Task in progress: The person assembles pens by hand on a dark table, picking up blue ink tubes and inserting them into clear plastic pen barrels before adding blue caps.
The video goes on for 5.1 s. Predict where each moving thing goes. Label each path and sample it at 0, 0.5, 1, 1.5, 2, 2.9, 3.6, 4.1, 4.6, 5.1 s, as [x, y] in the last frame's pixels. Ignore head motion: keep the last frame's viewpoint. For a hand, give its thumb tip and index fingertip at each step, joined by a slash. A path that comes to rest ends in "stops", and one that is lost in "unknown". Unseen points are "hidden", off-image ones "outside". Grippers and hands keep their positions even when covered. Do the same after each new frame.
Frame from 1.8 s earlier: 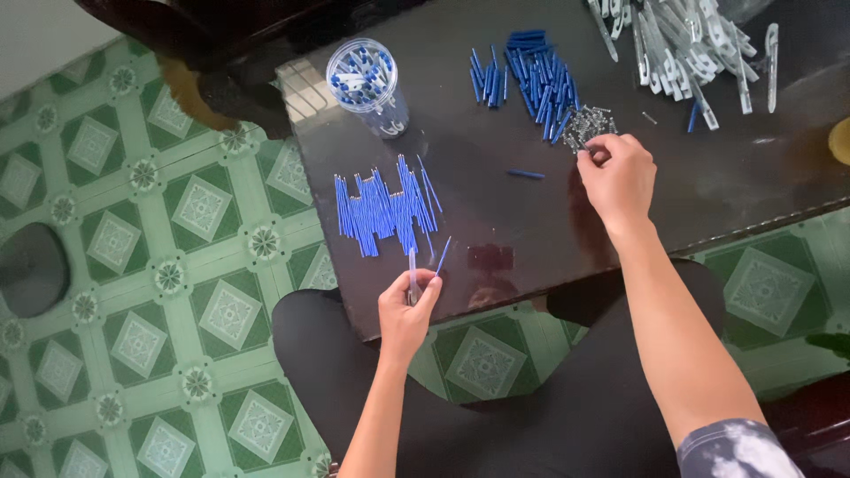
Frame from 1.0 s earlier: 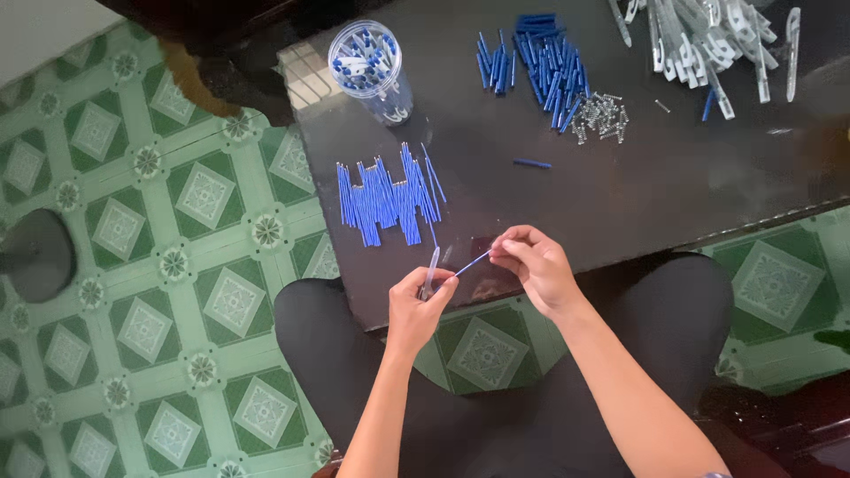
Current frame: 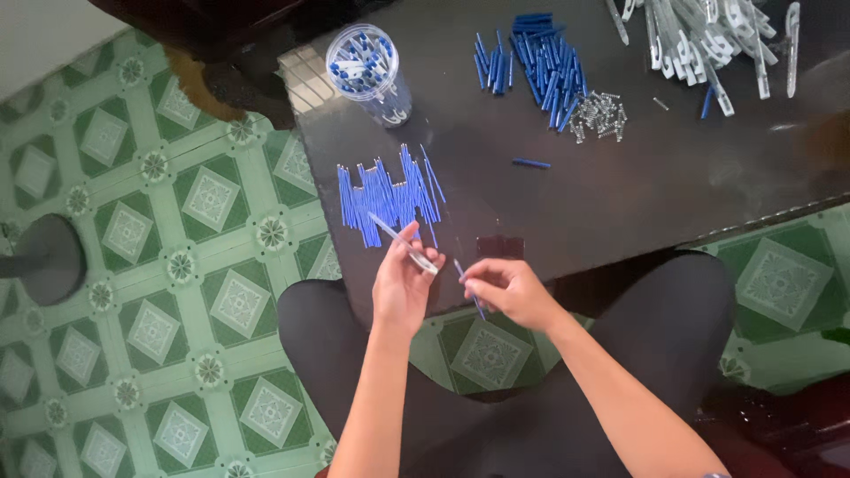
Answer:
clear pen barrel: [404, 243] [422, 246] [424, 261] [383, 254] [380, 252] [380, 249] [411, 245] [436, 258] stops
blue ink tube: [470, 289] [471, 296] [469, 278] [438, 265] [439, 264] [442, 259] [443, 257] hidden hidden hidden
blue pen cap: [531, 163] [531, 163] [531, 163] [530, 179] [487, 261] [487, 266] [468, 268] [476, 273] hidden hidden
left hand: [404, 246]/[416, 226] [422, 247]/[434, 228] [431, 265]/[434, 252] [388, 257]/[391, 245] [386, 254]/[388, 243] [386, 250]/[389, 239] [423, 246]/[428, 238] [451, 261]/[456, 255] [446, 261]/[452, 256] [441, 259]/[449, 256]
right hand: [468, 285]/[461, 280] [470, 291]/[462, 287] [468, 280]/[472, 274] [523, 184]/[527, 183] [492, 263]/[493, 251] [481, 270]/[483, 260] [475, 279]/[474, 267] stops

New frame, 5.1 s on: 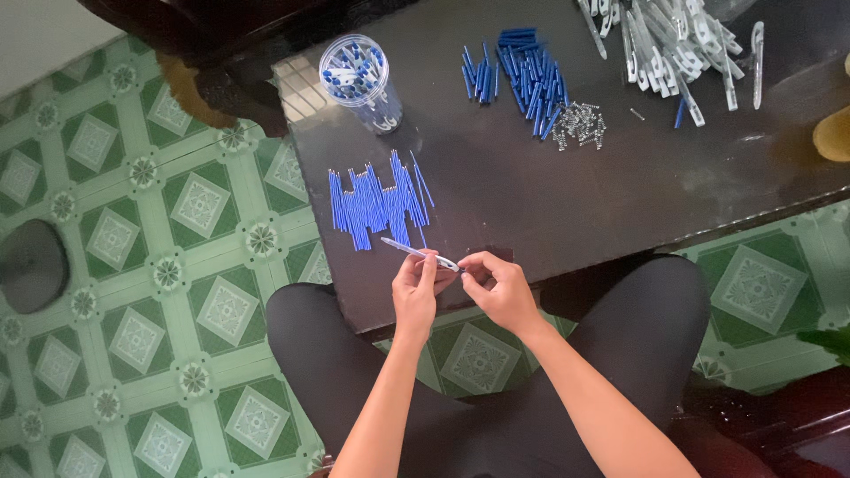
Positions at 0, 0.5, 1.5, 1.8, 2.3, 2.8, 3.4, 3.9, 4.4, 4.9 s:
clear pen barrel: [421, 254] [422, 255] [423, 250] [348, 163] [323, 64] hidden hidden hidden hidden hidden
left hand: [430, 257]/[438, 253] [417, 253]/[439, 253] [445, 264]/[439, 243] [362, 215]/[352, 174] [304, 54]/[319, 55] [361, 77]/[347, 40] [332, 60]/[344, 44] [386, 107]/[385, 86] unknown

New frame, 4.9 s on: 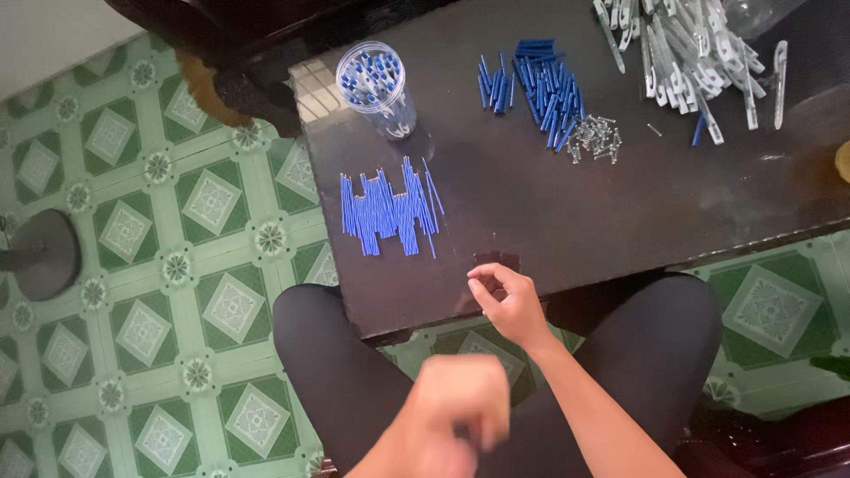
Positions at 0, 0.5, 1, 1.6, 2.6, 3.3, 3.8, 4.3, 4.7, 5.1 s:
clear pen barrel: hidden hidden hidden [684, 62] [439, 272] [438, 268] [448, 268] [374, 275] stops
small metal spring: hidden hidden hidden hidden [615, 160] [558, 210] [474, 282] [401, 277] stops
small metal spring: hidden hidden hidden hidden [622, 161] [639, 163] stops
left hand: [464, 407]/[478, 409] [353, 293]/[362, 293] [372, 280]/[380, 283] [379, 280]/[382, 289] [439, 272]/[446, 273] [437, 267]/[448, 267] [473, 282]/[474, 281] [399, 274]/[408, 283] stops
right hand: [474, 284]/[470, 282] [473, 284]/[471, 279] [585, 165]/[576, 170] [688, 91]/[688, 95] [613, 165]/[620, 164] [563, 221]/[558, 209] [474, 297]/[477, 281] [436, 185]/[441, 190] stops

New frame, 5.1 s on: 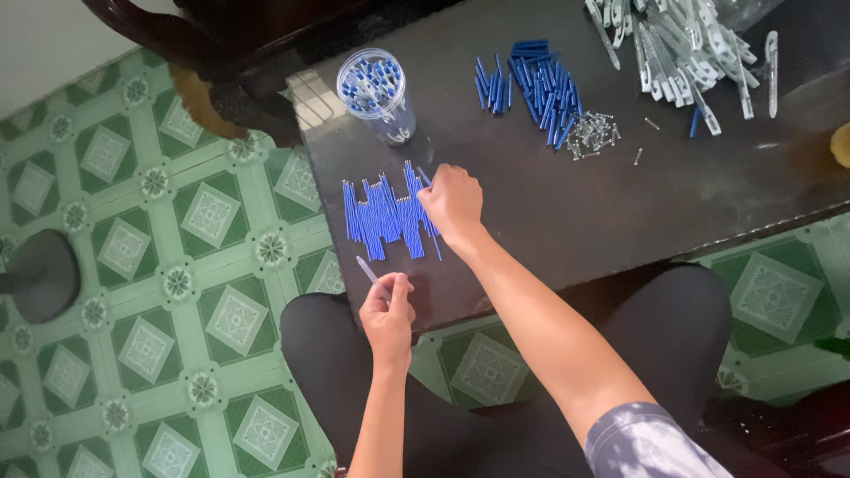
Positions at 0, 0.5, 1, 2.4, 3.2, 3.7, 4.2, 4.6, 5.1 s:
clear pen barrel: [375, 279] [370, 272] [418, 259] [416, 255] [438, 270] [380, 274] [363, 274] [379, 265] [381, 265]
blue ink tube: [432, 191] [442, 191] [478, 298] [475, 310] [477, 295] [430, 290] [420, 287] [440, 283] [445, 283]
small metal spring: [402, 278] [399, 269] [443, 258] [460, 295] hidden hidden hidden hidden hidden
blue pen cap: hidden hidden hidden hidden hidden hidden [535, 137] [472, 291] [479, 293]
blue pen cap: hidden hidden hidden hidden hidden hidden [509, 188] [456, 243] [456, 243]
left hand: [401, 276]/[408, 286] [397, 269]/[404, 269] [439, 259]/[447, 255] [420, 259]/[429, 236] [456, 284]/[453, 266] [399, 283]/[389, 269] [382, 281]/[373, 268] [397, 274]/[386, 260] [399, 273]/[389, 258]
right hand: [436, 194]/[441, 196] [439, 195]/[443, 195] [476, 300]/[468, 286] [470, 310]/[465, 300] [475, 297]/[476, 291] [523, 162]/[523, 170] [530, 154]/[538, 159] [478, 304]/[475, 293] [480, 303]/[476, 296]

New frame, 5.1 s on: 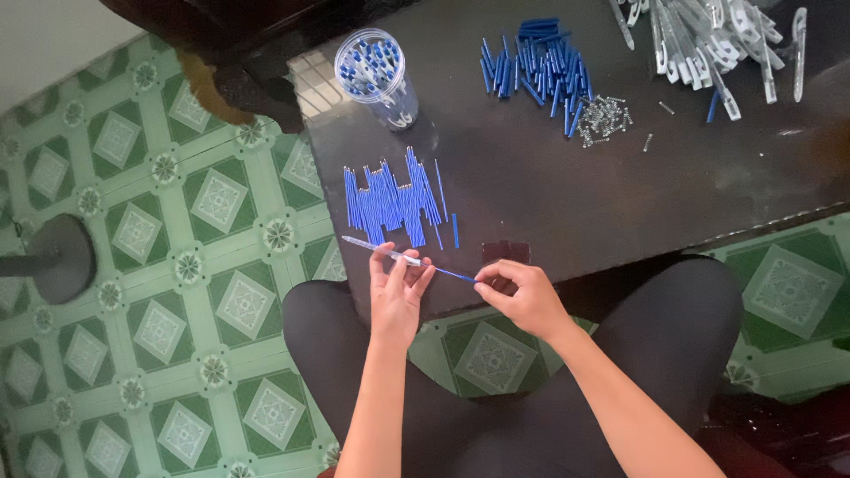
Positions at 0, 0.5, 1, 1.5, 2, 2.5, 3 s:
clear pen barrel: [381, 251] [382, 248] [392, 248] [420, 248] [446, 254] [312, 78] [356, 54]
left hand: [400, 260]/[390, 245] [403, 257]/[393, 242] [414, 258]/[403, 244] [442, 260]/[430, 245] [471, 269]/[462, 253] [297, 98]/[295, 94] [353, 61]/[357, 43]
right hand: [480, 292]/[476, 284] [481, 289]/[478, 283] [481, 283]/[480, 279] [481, 277]/[478, 274] [482, 283]/[478, 271] [497, 268]/[494, 269] [499, 264]/[495, 266]

